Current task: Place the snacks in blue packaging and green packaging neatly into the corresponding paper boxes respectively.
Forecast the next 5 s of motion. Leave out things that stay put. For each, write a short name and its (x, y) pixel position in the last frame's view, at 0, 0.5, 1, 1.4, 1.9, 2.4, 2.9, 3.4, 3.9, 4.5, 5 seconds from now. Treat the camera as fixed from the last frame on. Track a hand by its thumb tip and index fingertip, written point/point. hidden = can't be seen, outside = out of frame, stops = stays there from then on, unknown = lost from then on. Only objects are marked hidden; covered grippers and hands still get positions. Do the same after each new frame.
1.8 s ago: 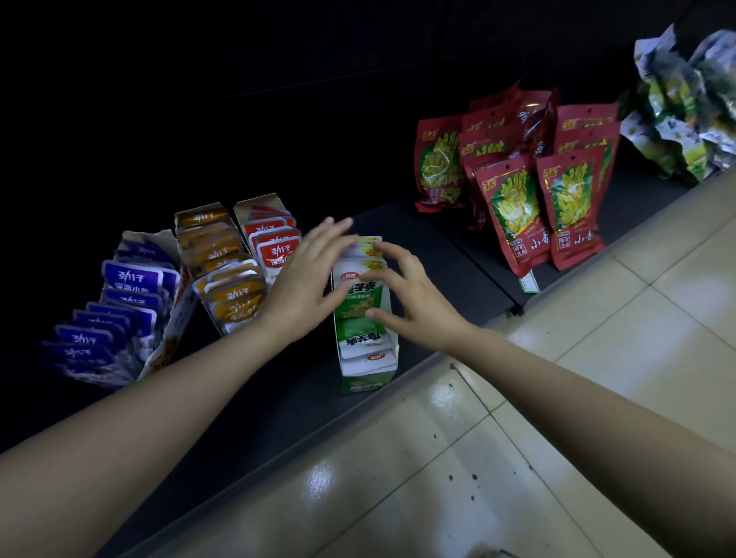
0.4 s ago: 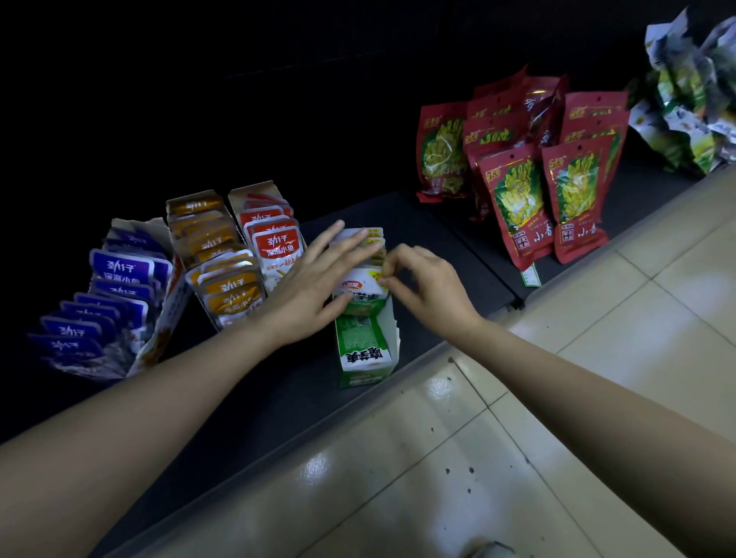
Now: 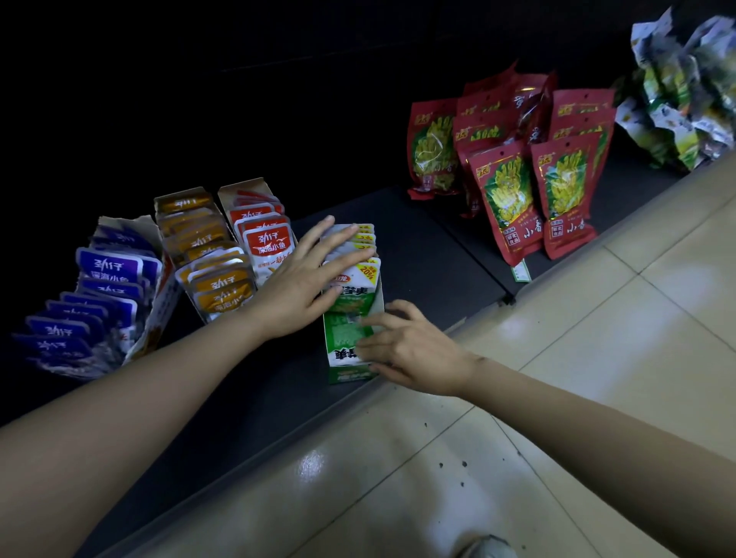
green and white snack packet: (347, 341) (354, 302) (354, 295) (353, 298) hidden hidden hidden hidden hidden hidden hidden
green and white snack packet: hidden (346, 346) (346, 346) (343, 348) (351, 308) (349, 302) (349, 308) (345, 313) (341, 313) (341, 320) (345, 321)
left hand: (340, 281)/(368, 245) (341, 277)/(365, 250) (344, 279)/(361, 250) (343, 280)/(362, 251) (344, 291)/(359, 250) (362, 290)/(322, 215) (350, 299)/(317, 224) (347, 309)/(316, 230) (343, 307)/(322, 224) (337, 308)/(318, 232) (345, 296)/(317, 229)
right hand: (370, 365)/(362, 355) (363, 299)/(370, 302) (360, 370)/(363, 362) (363, 366)/(371, 359) (361, 301)/(370, 280) (349, 292)/(373, 221) (336, 292)/(355, 241) (335, 285)/(348, 243) (338, 272)/(345, 217) (337, 287)/(344, 231) (342, 284)/(354, 222)

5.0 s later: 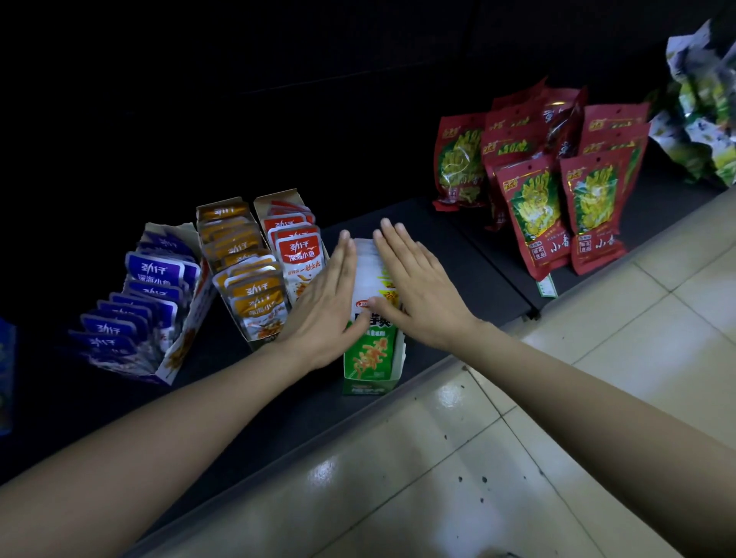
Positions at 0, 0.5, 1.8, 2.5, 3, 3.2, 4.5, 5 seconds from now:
green paper box of konjac snacks: (374, 331) (377, 323) (93, 391) outside outside outside outside outside
paper box of blue fish snack packets: (146, 304) (146, 304) (146, 304) (146, 304) (146, 304) (146, 304) (145, 311) (138, 343)
green and white snack packet: (373, 330) (376, 333) (96, 365) outside outside outside outside outside
left hand: (373, 305)/(348, 240) (376, 297)/(353, 239) outside outside (14, 522)/outside (20, 506)/outside (111, 398)/(72, 350) (139, 428)/(105, 373)
right hand: (370, 294)/(383, 234) (381, 303)/(403, 235) (160, 339)/(138, 346) outside (45, 424)/(51, 417) (33, 423)/(74, 383) (155, 386)/(166, 321) (153, 417)/(158, 347)

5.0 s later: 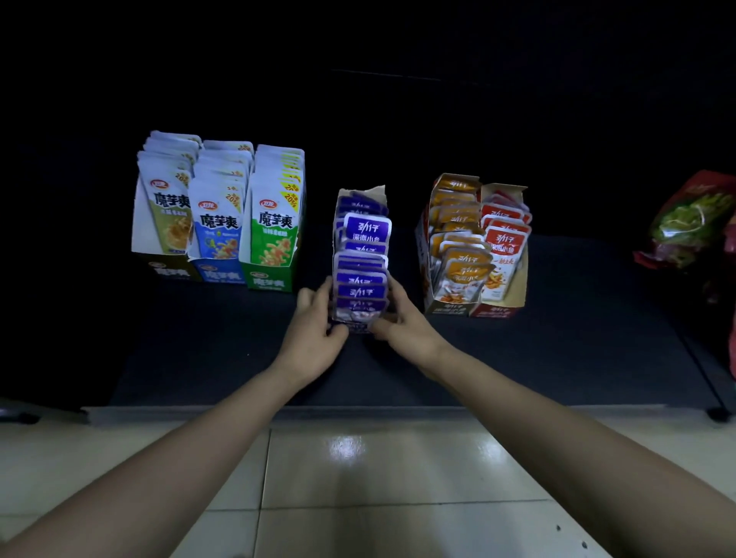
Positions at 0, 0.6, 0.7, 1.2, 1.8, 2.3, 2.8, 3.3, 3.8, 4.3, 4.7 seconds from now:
paper box of blue fish snack packets: (362, 261) (358, 306) (356, 304) (356, 297) (353, 298) stops
left hand: (341, 324)/(334, 273) (366, 351)/(324, 284) (366, 350)/(322, 284) (356, 339)/(334, 281) (361, 345)/(340, 286) (362, 343)/(344, 290) (365, 346)/(346, 287) (360, 335)/(348, 290) stops
right hand: (361, 321)/(377, 271) (361, 358)/(375, 282) (362, 353)/(373, 281) (360, 346)/(361, 282) (371, 309)/(356, 281) (370, 281)/(356, 260) (382, 286)/(372, 256) (374, 297)/(363, 269) (383, 287)/(380, 254) (367, 289)/(359, 256) (373, 288)/(362, 257)

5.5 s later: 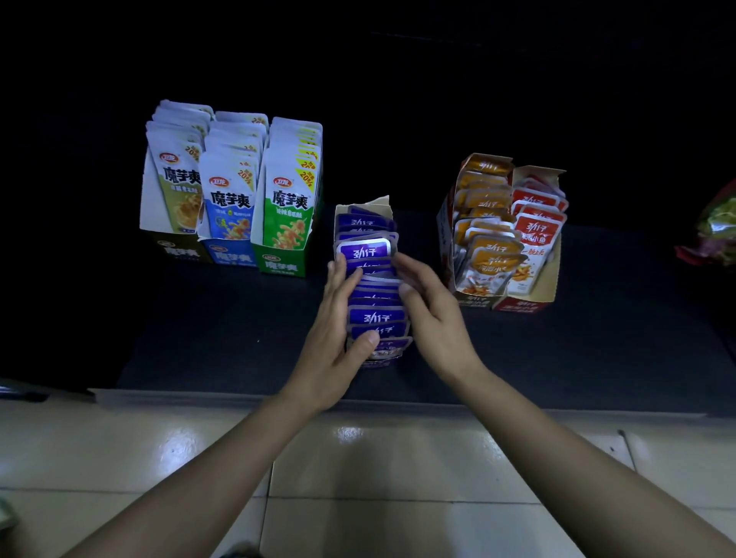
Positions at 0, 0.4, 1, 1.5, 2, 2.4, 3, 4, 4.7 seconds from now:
left hand: (383, 322)/(359, 270) (366, 303)/(335, 263) (361, 284)/(340, 251) (363, 259)/(342, 231) (354, 251)/(333, 222) (345, 249)/(334, 218) (339, 259)/(336, 219) (366, 241)/(334, 211) (354, 269)/(347, 229)
right hand: (404, 288)/(397, 258) (404, 289)/(399, 264) (397, 286)/(395, 255) (390, 256)/(398, 221) (396, 231)/(393, 200) (366, 212)/(361, 197) (358, 208)/(354, 206) (385, 245)/(392, 214) (365, 257)/(355, 237)

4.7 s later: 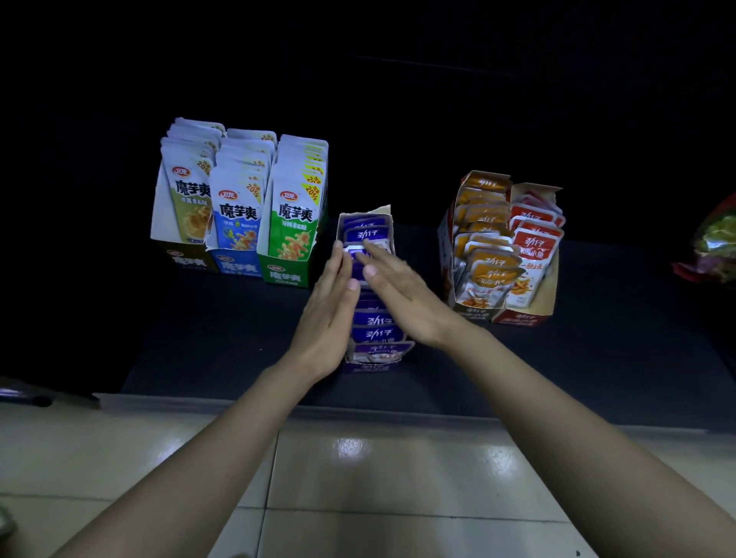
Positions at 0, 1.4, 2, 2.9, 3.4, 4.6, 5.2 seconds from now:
left hand: (357, 279)/(351, 241) (366, 311)/(352, 269) (361, 313)/(363, 282) (360, 322)/(368, 294) (368, 322)/(368, 285) (367, 313)/(370, 285) (370, 314)/(372, 285)
right hand: (367, 269)/(357, 249) (383, 309)/(379, 276) (381, 315)/(369, 283) (392, 295)/(390, 287) (401, 290)/(383, 288) (395, 256)/(389, 233) (389, 271)/(380, 263)

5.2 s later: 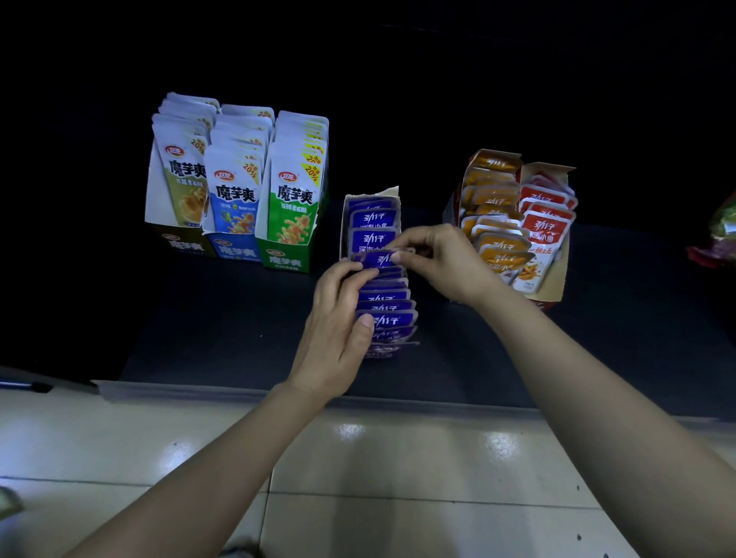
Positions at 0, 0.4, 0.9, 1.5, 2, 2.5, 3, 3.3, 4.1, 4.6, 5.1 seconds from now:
left hand: (373, 301)/(375, 270) (375, 298)/(377, 250) (381, 297)/(365, 242) (366, 290)/(325, 256) (339, 288)/(346, 253) (348, 265)/(353, 260) (332, 277)/(339, 260) (341, 286)/(348, 276) (361, 282)/(343, 241) (388, 277)/(378, 237) (383, 288)/(378, 253)
right hand: (392, 255)/(383, 247) (397, 252)/(380, 246) (394, 259)/(381, 236) (398, 270)/(390, 241) (389, 275)/(384, 245) (389, 279)/(391, 235) (387, 282)/(390, 235) (386, 282)/(388, 237) (386, 284)/(384, 242) (391, 274)/(387, 240) (396, 235)/(390, 217)

